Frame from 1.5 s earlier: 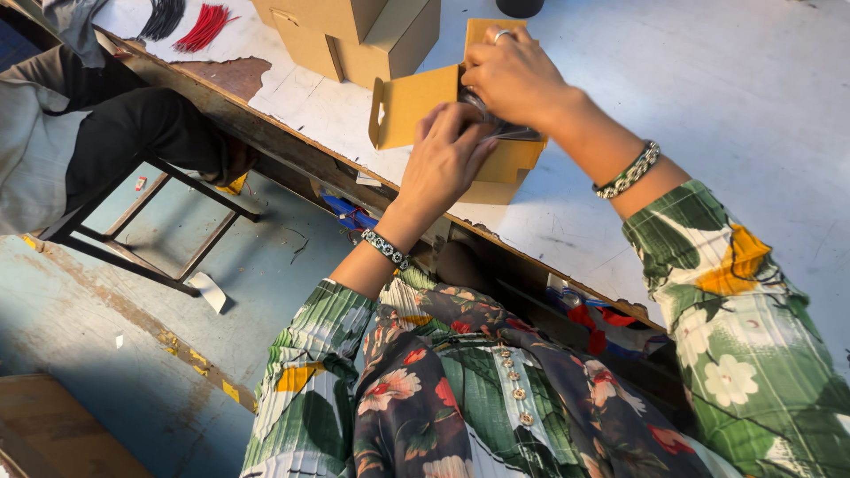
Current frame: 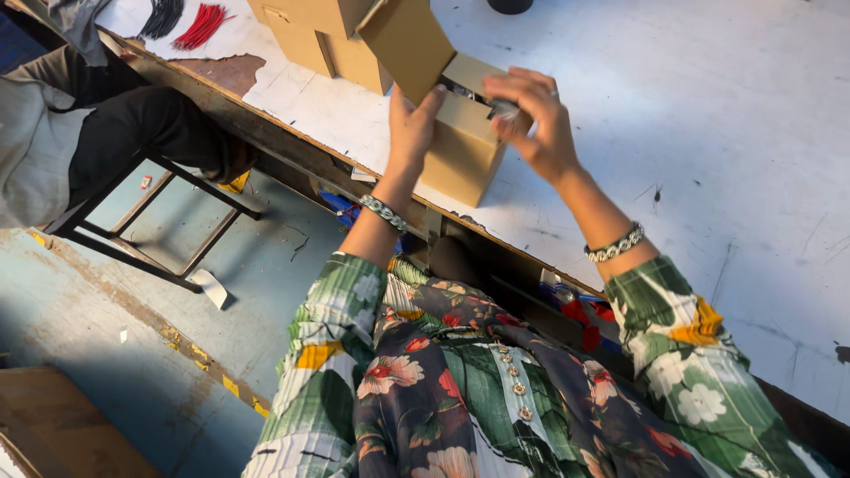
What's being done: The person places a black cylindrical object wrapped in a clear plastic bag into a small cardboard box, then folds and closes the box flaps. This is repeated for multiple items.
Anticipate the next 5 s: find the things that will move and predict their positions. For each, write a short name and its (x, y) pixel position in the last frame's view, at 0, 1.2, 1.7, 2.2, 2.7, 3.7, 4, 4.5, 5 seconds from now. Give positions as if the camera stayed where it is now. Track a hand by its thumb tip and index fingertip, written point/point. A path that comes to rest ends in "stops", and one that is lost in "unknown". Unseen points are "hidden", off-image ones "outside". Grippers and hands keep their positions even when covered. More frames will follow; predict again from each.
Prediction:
small brown cardboard box: (458, 133) (480, 143) (477, 138) (477, 138) (482, 146) (484, 152) (486, 153) (480, 160) (480, 157)
left hand: (440, 88)/(424, 66) (487, 170)/(495, 136) (477, 172)/(492, 134) (497, 191)/(495, 142) (499, 183)/(503, 149) (497, 160)/(486, 130) (497, 160)/(483, 129) (492, 174)/(481, 131) (491, 168)/(485, 134)
right hand: (496, 117)/(491, 91) (508, 179)/(519, 162) (498, 167)/(523, 147) (498, 169)/(527, 149) (501, 178)/(524, 159) (509, 172)/(508, 134) (507, 167)/(520, 133) (537, 181)/(532, 162) (503, 180)/(516, 161)

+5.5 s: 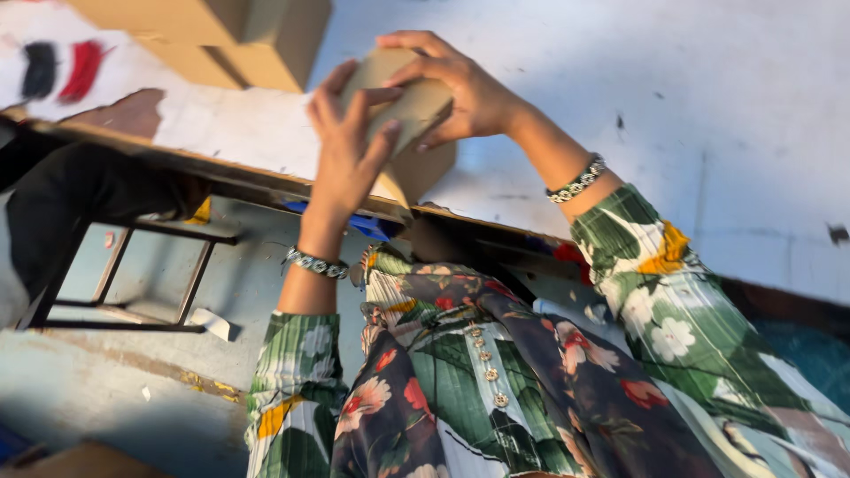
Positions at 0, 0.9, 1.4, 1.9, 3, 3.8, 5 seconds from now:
small brown cardboard box: (402, 122) (412, 103) (363, 75) hidden hidden hidden hidden
left hand: (399, 123)/(393, 87) (420, 181)/(339, 114) (385, 126)/(311, 71) unknown
right hand: (418, 150)/(389, 84) (488, 148)/(498, 118) unknown

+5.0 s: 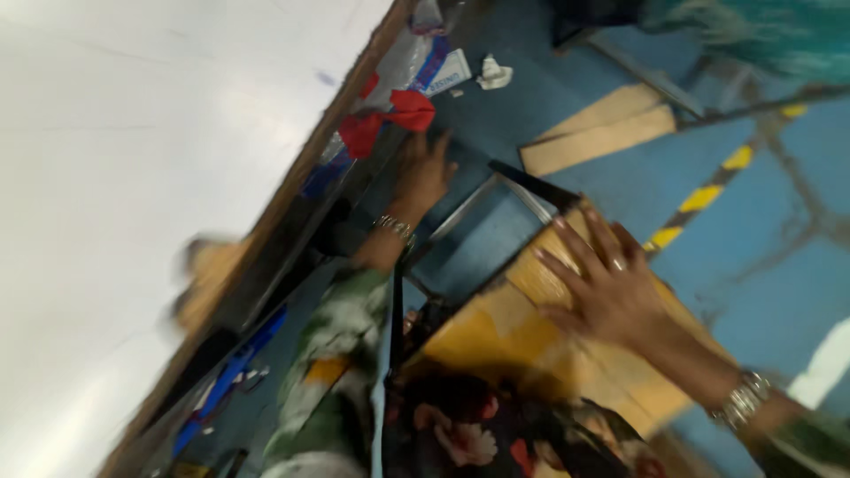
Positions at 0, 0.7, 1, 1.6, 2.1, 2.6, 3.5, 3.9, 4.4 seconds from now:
long white paper strip: hidden hidden (494, 189) (361, 317) (262, 150) outside hidden hidden hidden
left hand: (457, 163)/(452, 126) (484, 150)/(471, 117) (471, 215)/(472, 210) (296, 350)/(234, 317) (184, 343)/(94, 337) (72, 381)/outside (58, 454)/outside outside outside
right hand: (542, 311)/(536, 247) (563, 351)/(561, 285) (541, 312)/(543, 260) (463, 360)/(451, 338) (562, 102)/outside unknown

